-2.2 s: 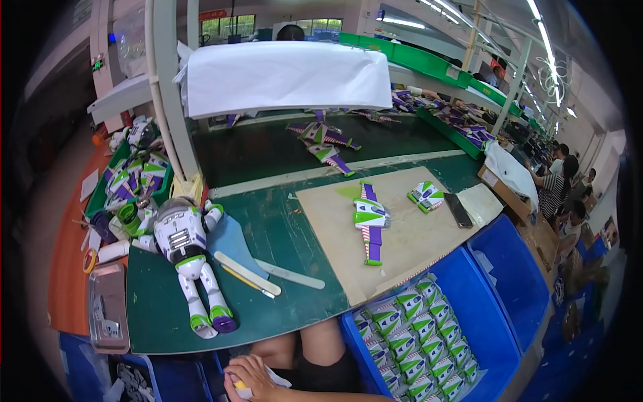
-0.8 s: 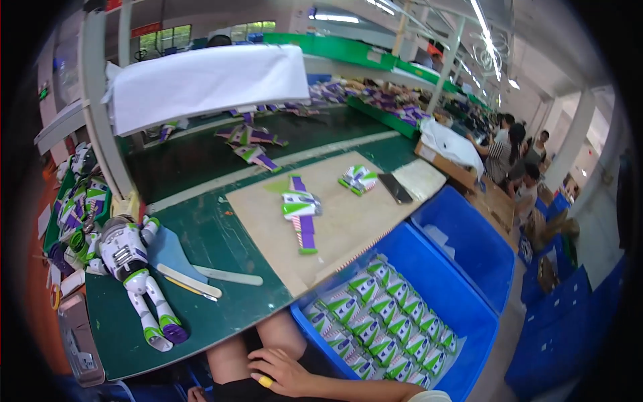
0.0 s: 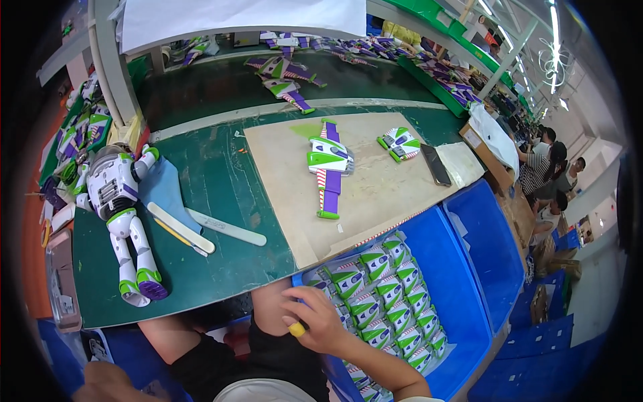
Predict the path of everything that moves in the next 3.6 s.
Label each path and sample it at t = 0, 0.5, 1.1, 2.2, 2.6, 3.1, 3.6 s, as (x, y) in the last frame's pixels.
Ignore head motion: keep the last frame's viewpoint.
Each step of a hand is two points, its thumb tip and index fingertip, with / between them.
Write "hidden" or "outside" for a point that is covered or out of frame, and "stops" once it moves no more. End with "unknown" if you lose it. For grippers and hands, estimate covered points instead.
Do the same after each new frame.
green, white and purple toy wing pack: (284, 90) (284, 90) (287, 87) (215, 147) (191, 169) (177, 212) (147, 208)
pair of toy wing packs: (278, 68) (278, 68) (285, 70) (264, 126) (268, 157) (261, 152) (261, 152)
right hand: (286, 320)/(284, 305) (309, 139)/(308, 129) (305, 82)/(311, 88) (274, 148)/(269, 154) (273, 217)/(281, 207) (260, 110)/(261, 113) (242, 147)/(237, 168)

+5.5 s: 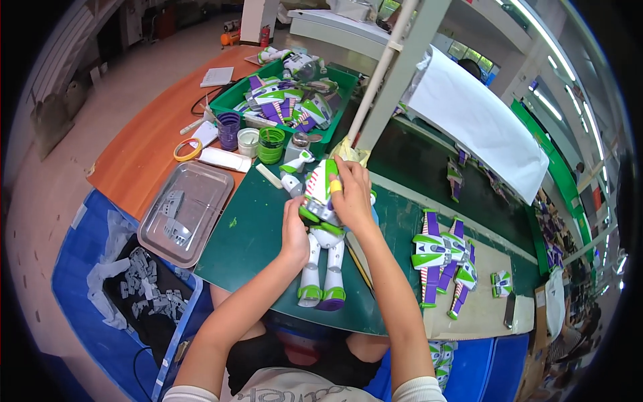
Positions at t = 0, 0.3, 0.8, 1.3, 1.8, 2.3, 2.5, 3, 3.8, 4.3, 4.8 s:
green, white and purple toy wing pack: (323, 191) (321, 196) (335, 193) (334, 188) (346, 196) (350, 221) (382, 306) (391, 314) (388, 253) (396, 259) (396, 259)
left hand: (293, 201)/(304, 201) (302, 182)/(306, 181) (311, 187)/(313, 182) (270, 139)/(286, 138) (326, 192)/(332, 186) (326, 237)/(312, 205) (358, 312)/(355, 280) (382, 314)/(380, 295) (441, 209)/(454, 192) (504, 186)/(518, 175) (517, 174)/(516, 173)
right hand: (335, 182)/(338, 161) (334, 180)/(334, 163) (344, 173)/(342, 163) (343, 173)/(343, 165) (383, 191)/(379, 184) (366, 258)/(389, 241) (394, 329)/(421, 311) (389, 328)/(416, 311) (387, 261)/(405, 250) (422, 276)/(433, 262) (454, 270)/(459, 261)

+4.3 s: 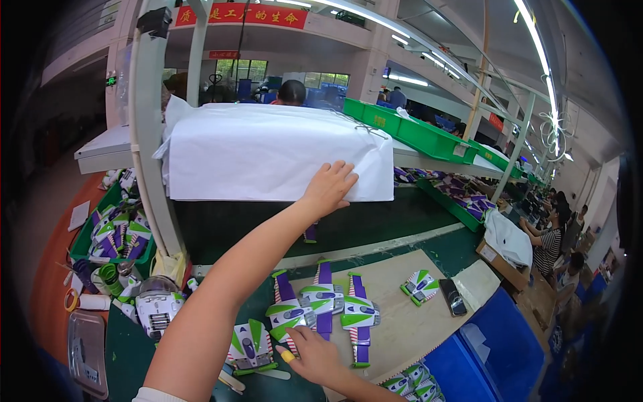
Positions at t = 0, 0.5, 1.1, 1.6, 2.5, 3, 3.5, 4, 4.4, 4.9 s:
thin white sheet: (279, 153) (293, 158) (296, 156) (292, 151) (295, 154) (290, 149) (272, 151) (253, 126) (216, 84) (242, 187)
thin metal tools bunch: (372, 131) (372, 131) (372, 131) (372, 131) (372, 131) (372, 131) (366, 122) (378, 115) (366, 134) (370, 133)
left hand: (346, 202)/(355, 180) (350, 181)/(348, 180) (354, 172)/(353, 172) (352, 197)/(352, 192) (355, 186)/(352, 187) (336, 185)/(351, 162) (347, 180)/(357, 168) (231, 73)/(239, 74) (220, 7)/outside (371, 221)/(393, 197)
right hand: (283, 351)/(292, 331) (315, 332)/(320, 318) (349, 239)/(348, 235) (352, 242)/(352, 239) (349, 220)/(359, 197) (392, 189)/(394, 190) (359, 131)/(370, 130) (376, 125)/(382, 122) (362, 138)/(374, 138) (414, 175)/(357, 176)

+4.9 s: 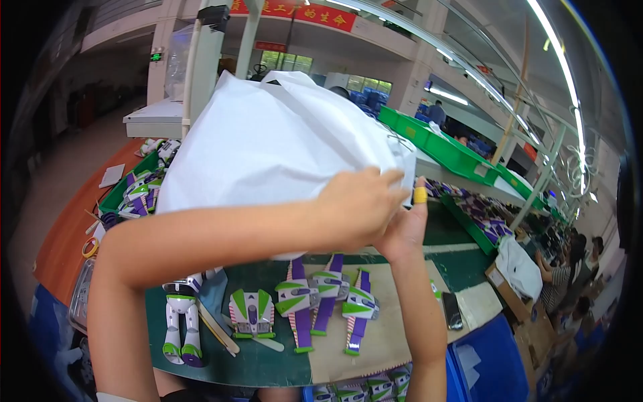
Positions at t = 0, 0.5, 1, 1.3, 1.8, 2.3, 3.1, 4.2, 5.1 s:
thin white sheet: (281, 166) (339, 299) outside outside outside outside outside outside outside
left hand: (383, 213)/(405, 197) (390, 378)/(414, 349) (385, 386)/(383, 385) (427, 373)/(437, 368) (349, 398)/(379, 386) (342, 379)/(358, 383) outside outside (253, 369)/(237, 348)
right hand: (428, 182)/(379, 175) (440, 324)/(431, 316) outside outside outside outside outside (405, 376)/(415, 370) (231, 318)/(251, 289)

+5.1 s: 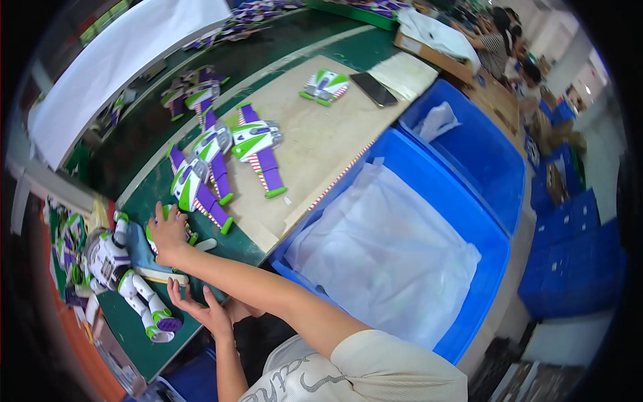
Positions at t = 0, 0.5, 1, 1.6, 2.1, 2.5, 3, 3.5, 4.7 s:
green, white and purple toy wing pack: (167, 230) (373, 177) (378, 174) (372, 183) stops
green, white and purple toy wing pack: (256, 139) (256, 139) (256, 139) (267, 152) (188, 254) (173, 297) (133, 300) (138, 310) (122, 330)
left hand: (205, 289)/(176, 282) (201, 297)/(173, 288) (246, 270)/(229, 249) (273, 206)/(272, 192) (134, 285)/(159, 297) (111, 306)/(129, 316) (179, 320)/(184, 309) (173, 330)/(178, 319) (158, 337)/(159, 328)
right hand: (166, 258)/(156, 219) (363, 178)/(393, 164) (372, 172)/(396, 173) (367, 142)/(376, 131) (247, 175)/(248, 193) (168, 312)/(152, 283) (133, 299)/(124, 266) outside (123, 378)/(132, 383)

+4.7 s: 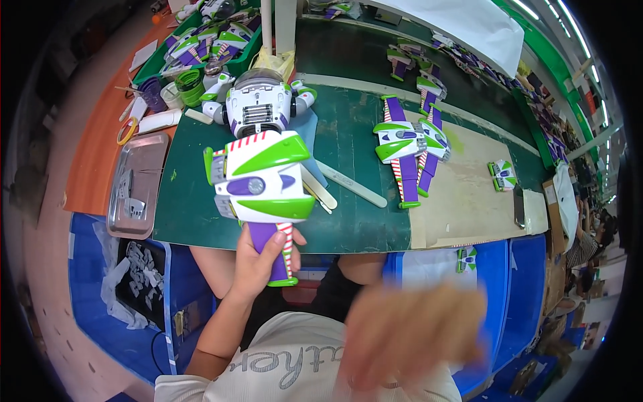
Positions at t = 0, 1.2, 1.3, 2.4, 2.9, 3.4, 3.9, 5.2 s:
green, white and purple toy wing pack: (261, 179) (278, 147) (278, 146) (326, 140) (330, 144) (323, 139) (322, 134) (343, 134)
long grey nail file: (352, 185) (377, 166) (381, 167) (364, 256) (360, 258) (357, 253) (354, 250) (370, 194)
left hand: (298, 230)/(301, 220) (295, 241)/(295, 190) (293, 240)/(293, 188) (307, 253)/(325, 185) (308, 254)/(326, 188) (314, 248)/(322, 182) (314, 245)/(321, 177) (325, 217)/(325, 188)
right hand: (455, 318)/(401, 321) (373, 171)/(373, 156) (380, 170)/(378, 152) (342, 255)/(320, 234) (340, 260)/(319, 238) (337, 250)/(324, 223) (339, 249)/(323, 221) (373, 157)/(362, 139)

